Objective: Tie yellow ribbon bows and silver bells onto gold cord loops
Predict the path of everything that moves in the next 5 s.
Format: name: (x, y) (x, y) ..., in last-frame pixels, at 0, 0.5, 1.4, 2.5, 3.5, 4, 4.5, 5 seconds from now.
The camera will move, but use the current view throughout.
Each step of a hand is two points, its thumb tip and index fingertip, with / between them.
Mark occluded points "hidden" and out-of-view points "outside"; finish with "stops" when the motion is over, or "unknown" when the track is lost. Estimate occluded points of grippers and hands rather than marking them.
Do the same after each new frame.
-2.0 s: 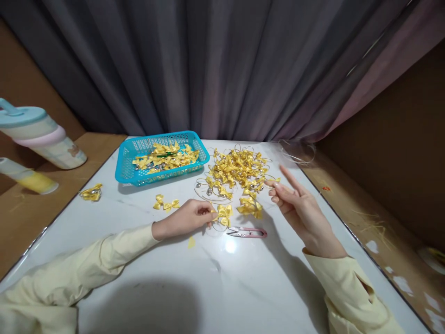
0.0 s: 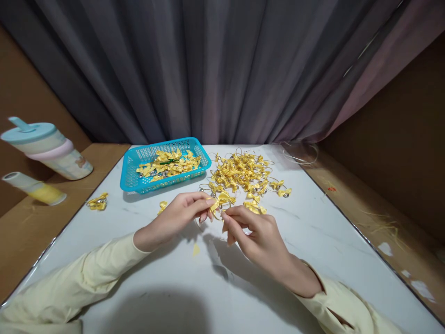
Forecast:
right hand: (226, 218)/(222, 224) (227, 219)/(221, 226) (226, 218)/(224, 232) (227, 219)/(223, 231) (223, 219)/(225, 234) (223, 218)/(224, 234) (225, 218)/(223, 229) (222, 217)/(225, 233)

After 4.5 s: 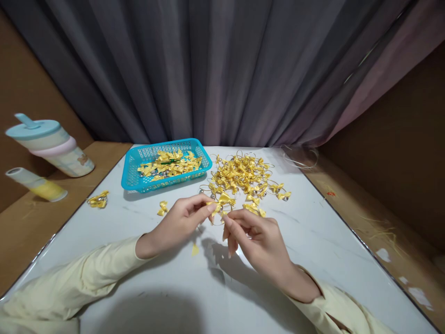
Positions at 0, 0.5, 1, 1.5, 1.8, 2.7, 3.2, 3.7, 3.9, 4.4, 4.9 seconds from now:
yellow ribbon bow with gold cord loop and bell: (219, 209) (219, 209) (218, 208) (218, 210) (218, 211) (220, 213) (217, 213) (217, 211) (217, 212) (220, 215) (222, 219)
left hand: (217, 204)/(216, 216) (217, 206)/(216, 215) (217, 206)/(215, 216) (216, 208)/(215, 217) (215, 205)/(212, 220) (216, 208)/(209, 224) (213, 207)/(213, 221) (215, 205)/(207, 222) (215, 208)/(206, 222) (216, 209)/(209, 226) (218, 214)/(210, 233)
right hand: (226, 218)/(223, 230) (224, 218)/(226, 234) (224, 218)/(223, 230) (225, 219)/(223, 230) (228, 224)/(222, 229) (234, 226)/(222, 224) (230, 225)/(223, 229) (229, 225)/(222, 227) (229, 227)/(222, 227) (237, 227)/(223, 228) (238, 230)/(224, 229)

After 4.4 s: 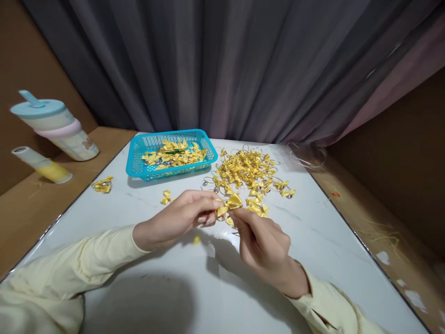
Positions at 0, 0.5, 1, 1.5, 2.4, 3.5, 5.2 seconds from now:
yellow ribbon bow with gold cord loop and bell: (227, 207) (229, 211) (226, 208) (227, 210) (228, 209) (230, 212) (230, 218)
left hand: (224, 201)/(216, 217) (226, 206)/(217, 224) (223, 204)/(217, 219) (222, 212)/(216, 223) (221, 214)/(219, 224) (224, 213)/(218, 224) (225, 226)/(221, 236)
right hand: (243, 220)/(230, 220) (244, 223)/(230, 221) (227, 223)/(224, 225) (229, 224)/(227, 236) (230, 222)/(232, 236) (236, 227)/(236, 243) (258, 226)/(261, 212)

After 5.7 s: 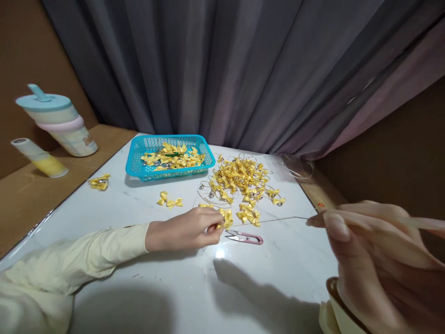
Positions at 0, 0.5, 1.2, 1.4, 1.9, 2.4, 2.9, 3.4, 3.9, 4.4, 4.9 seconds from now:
yellow ribbon bow with gold cord loop and bell: (225, 222) (228, 233) (227, 257) (227, 257) (226, 248) (221, 230) (223, 232) (221, 232) (225, 222) (226, 223) (220, 228)
left hand: (219, 229)/(212, 238) (223, 235)/(214, 243) (225, 254)/(216, 261) (224, 255)/(217, 263) (223, 246)/(214, 254) (223, 229)/(211, 236) (224, 227)/(212, 238) (223, 224)/(212, 236) (226, 213)/(214, 230) (225, 218)/(212, 229) (214, 229)/(207, 238)

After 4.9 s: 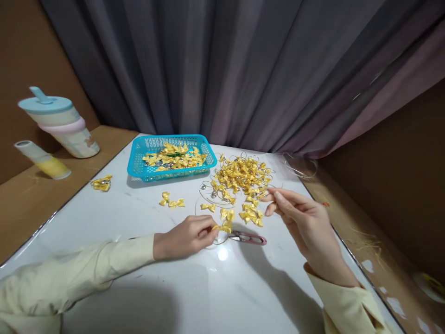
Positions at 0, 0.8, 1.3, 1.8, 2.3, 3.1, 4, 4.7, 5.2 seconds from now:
yellow ribbon bow with gold cord loop and bell: (222, 229) (225, 221) (227, 224) (227, 225) (226, 225) (224, 220) (225, 223) (226, 225) (227, 228)
left hand: (216, 231)/(208, 240) (219, 220)/(216, 230) (225, 224)/(221, 236) (225, 226)/(223, 235) (224, 228)/(223, 234) (222, 223)/(220, 229) (223, 226)/(221, 234) (224, 228)/(221, 236) (225, 232)/(220, 241)
right hand: (274, 196)/(267, 193) (227, 230)/(226, 240) (224, 232)/(218, 240) (226, 232)/(221, 245) (226, 233)/(221, 248) (228, 233)/(232, 222) (223, 227)/(228, 231) (231, 224)/(234, 226) (229, 231)/(229, 244)

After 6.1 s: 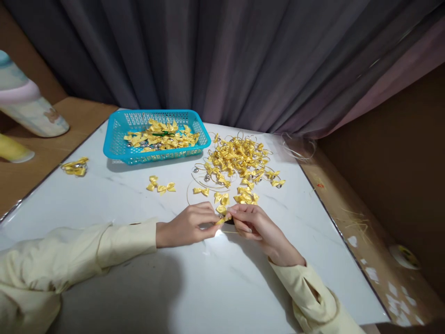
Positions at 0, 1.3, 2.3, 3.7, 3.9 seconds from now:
yellow ribbon bow with gold cord loop and bell: (223, 218) (221, 223) (219, 208) stops
left hand: (221, 225)/(219, 232) (220, 227)/(216, 237) (216, 209)/(215, 218) (221, 207)/(218, 216) (221, 207)/(218, 215)
right hand: (229, 210)/(229, 218) (224, 217)/(228, 229) (220, 223)/(217, 225) (216, 215)/(213, 227) (217, 215)/(212, 226)

